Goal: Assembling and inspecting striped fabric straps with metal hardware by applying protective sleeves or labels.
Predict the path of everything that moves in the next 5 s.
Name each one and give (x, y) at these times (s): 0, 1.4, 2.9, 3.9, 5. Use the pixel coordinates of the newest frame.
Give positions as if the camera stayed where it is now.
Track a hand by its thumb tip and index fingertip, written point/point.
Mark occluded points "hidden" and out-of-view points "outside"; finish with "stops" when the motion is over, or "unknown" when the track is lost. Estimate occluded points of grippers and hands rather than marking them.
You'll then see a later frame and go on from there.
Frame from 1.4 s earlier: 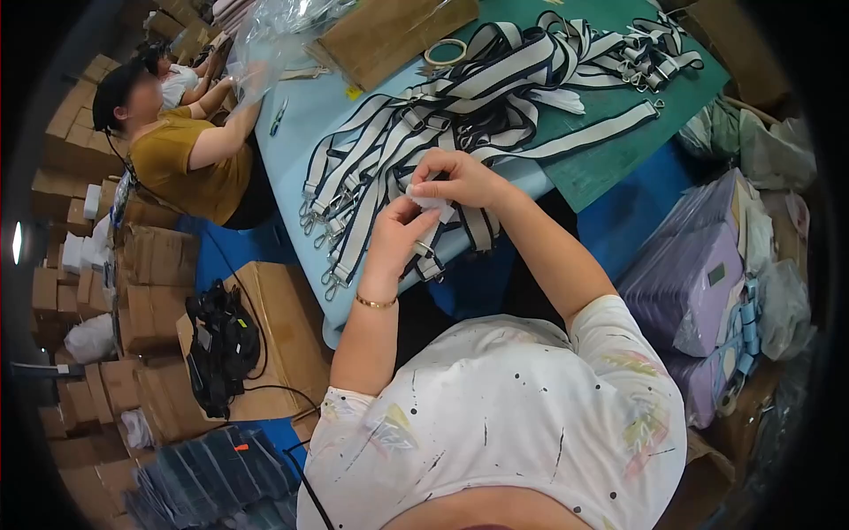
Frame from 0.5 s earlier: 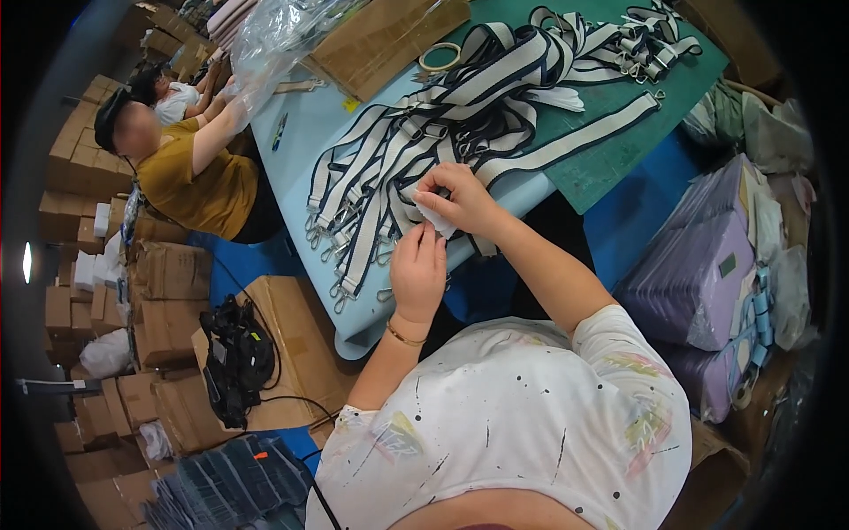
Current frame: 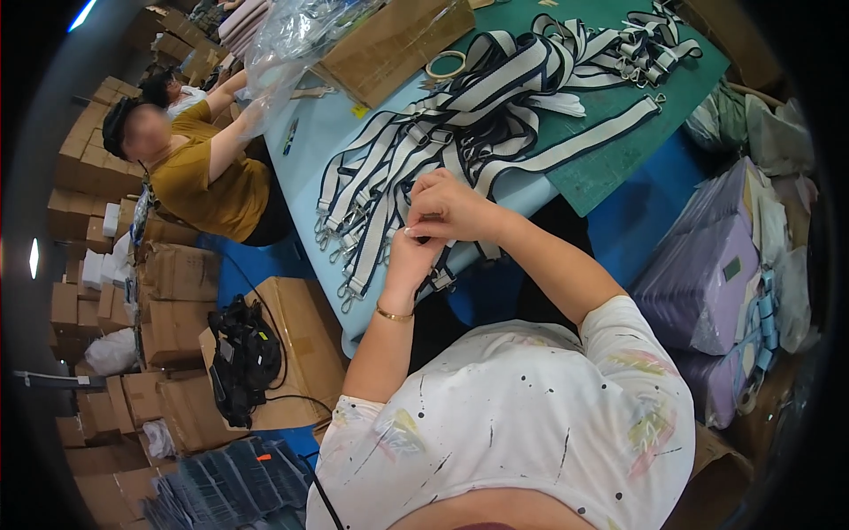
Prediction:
white strap with navy edges: (504, 166) (474, 188) (460, 205) (474, 192) (481, 273)
white protective sleeve: (415, 232) (441, 222) (447, 222) (428, 229) (460, 231)
left hand: (447, 232)/(444, 219) (456, 232)/(434, 210) (445, 226)/(433, 209) (423, 233)/(413, 215) (440, 252)/(430, 205)
right hand: (413, 236)/(417, 225) (446, 213)/(444, 206) unknown

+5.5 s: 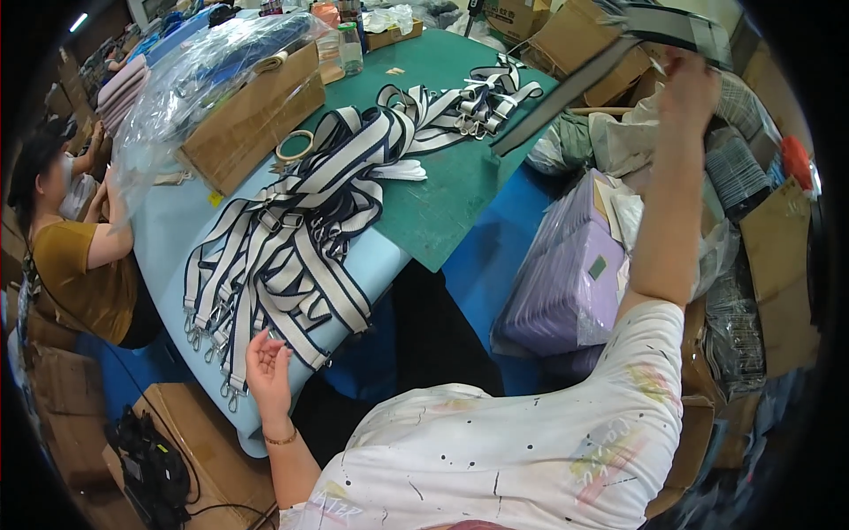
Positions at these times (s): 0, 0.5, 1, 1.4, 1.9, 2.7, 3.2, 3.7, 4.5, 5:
white strap with navy edges: (650, 24) (650, 63) (511, 11) (503, 64) (484, 58) hidden hidden hidden hidden hidden
white strap with navy edges: hidden hidden hidden hidden hidden (272, 136) (291, 339) (338, 375) (389, 330) (577, 284)
left hand: (283, 348)/(267, 328) (270, 359)/(262, 347) (270, 362)/(263, 354) (277, 366)/(272, 359) (288, 350)/(283, 341) (301, 340)/(295, 331) (258, 327)/(261, 309) (305, 360)/(266, 343) (440, 379)/(424, 347) (320, 339)/(294, 318)
right hand: (687, 47)/(692, 35) (671, 34)/(664, 25) outside (493, 75)/(492, 73) (352, 182)/(326, 154) (278, 124)/(284, 114) (342, 365)/(331, 359) (394, 402)/(388, 387) (405, 382)/(402, 331) (630, 308)/(600, 328)

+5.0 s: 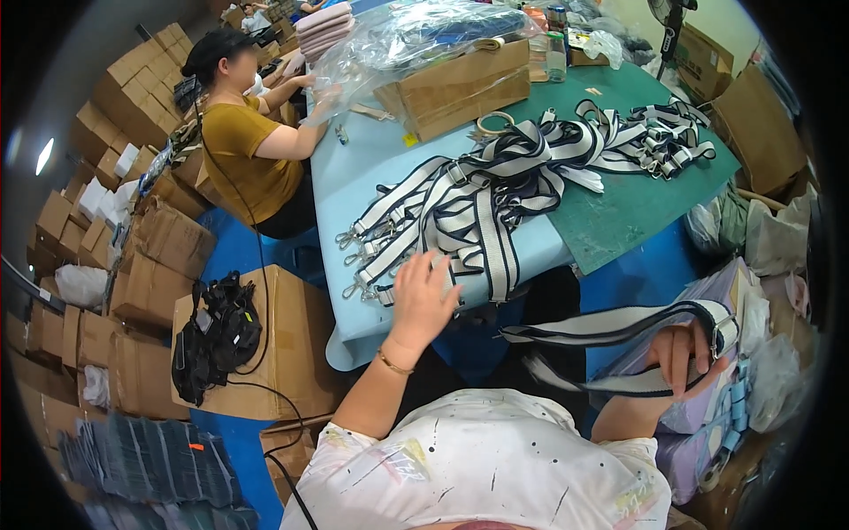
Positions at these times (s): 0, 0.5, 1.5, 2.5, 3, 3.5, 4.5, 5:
white strap with navy edges: (696, 318) (519, 374) (558, 362) (523, 339) (590, 315) (591, 310) (484, 374) (487, 393)
left hand: (459, 288)/(447, 259) (515, 391)/(531, 333) (504, 381)/(495, 359) (519, 367)/(512, 300) (472, 384)/(488, 364) (473, 375)/(472, 361) (473, 359)/(502, 376) (500, 391)/(508, 395)
right hand: (729, 360)/(699, 370) (519, 390)/(527, 369) (616, 335)/(629, 316) (521, 352)/(529, 318) (691, 258)/(684, 238) (689, 267)/(675, 231) (496, 386)/(472, 341) (503, 417)/(481, 355)

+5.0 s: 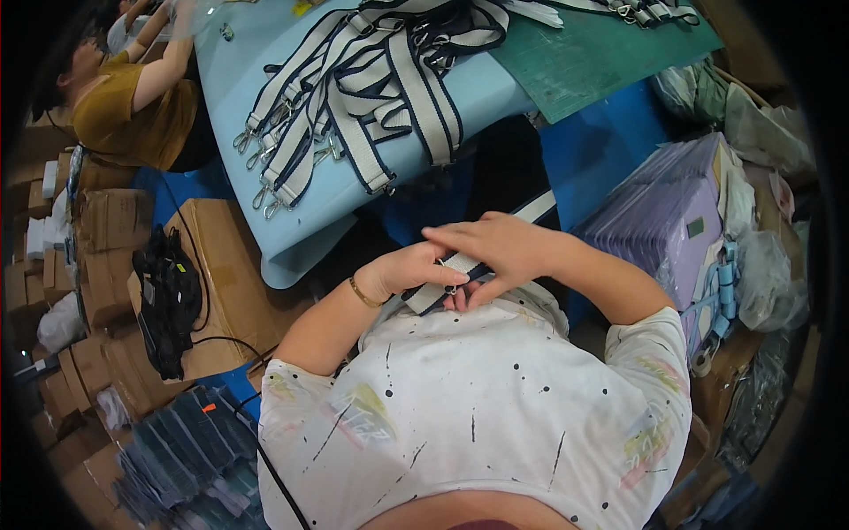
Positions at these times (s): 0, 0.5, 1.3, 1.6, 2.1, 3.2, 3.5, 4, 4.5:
white strap with navy edges: (448, 278) (449, 271) (440, 246) (440, 268) (366, 155) (491, 137) (493, 34) (436, 79) (414, 87)
left hand: (464, 274)/(475, 276) (434, 297)/(441, 286) (424, 274)/(434, 265) (429, 288)/(434, 282) (350, 165)/(327, 159) (383, 129)/(376, 94) (366, 93)/(350, 76) (377, 113)/(360, 88) (395, 126)/(379, 89)
right hand: (473, 307)/(432, 232) (489, 276)/(455, 243) (474, 247)/(442, 218) (462, 280)/(432, 239) (386, 157)/(385, 152) (595, 196)/(590, 162) (642, 35)/(632, 17) (423, 116)/(424, 81) (420, 115)/(437, 97)

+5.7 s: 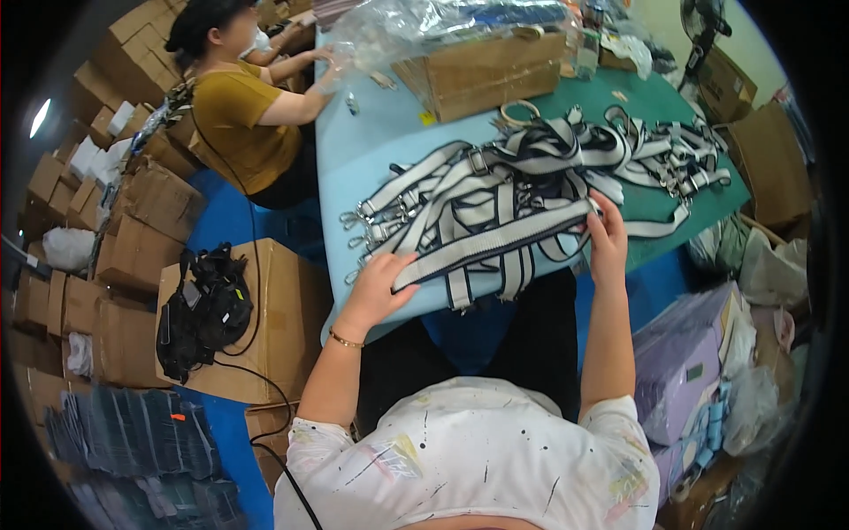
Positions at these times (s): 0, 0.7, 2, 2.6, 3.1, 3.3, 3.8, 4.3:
white strap with navy edges: (497, 240) (512, 243) (533, 224) (543, 255) (484, 330) (495, 335) (512, 313) (524, 307)
left hand: (414, 288)/(414, 256) (408, 318)/(410, 306) (449, 258)/(456, 238) (478, 308)/(488, 293) (471, 330)/(502, 302) (488, 329)/(505, 312) (504, 327)/(514, 323) (506, 331)/(513, 329)
right hand: (584, 217)/(589, 191) (625, 192)/(613, 173) (583, 196)/(579, 150) (611, 221)/(599, 166) (498, 341)/(475, 309) (504, 341)/(478, 303) (535, 302)/(513, 285) (536, 296)/(521, 273)

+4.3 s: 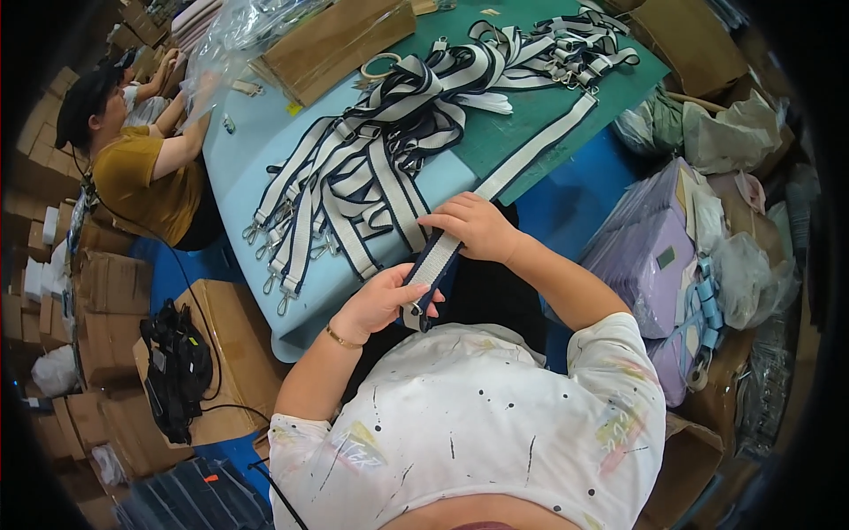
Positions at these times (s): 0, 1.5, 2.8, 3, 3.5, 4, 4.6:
white strap with navy edges: (438, 254) (398, 210) (397, 214) (395, 213) (393, 207) (445, 156) (378, 207)
left hand: (426, 285)/(435, 280) (374, 230)/(375, 224) (380, 247)/(373, 215) (379, 244)/(366, 209) (411, 224)/(377, 190) (383, 235)/(369, 207) (363, 250)/(349, 221)
right hand: (451, 239)/(421, 223) (434, 197)/(425, 188) (429, 196)/(415, 182) (435, 195)/(416, 178) (412, 226)/(385, 182) (499, 109)/(498, 73) (373, 215)/(363, 180)

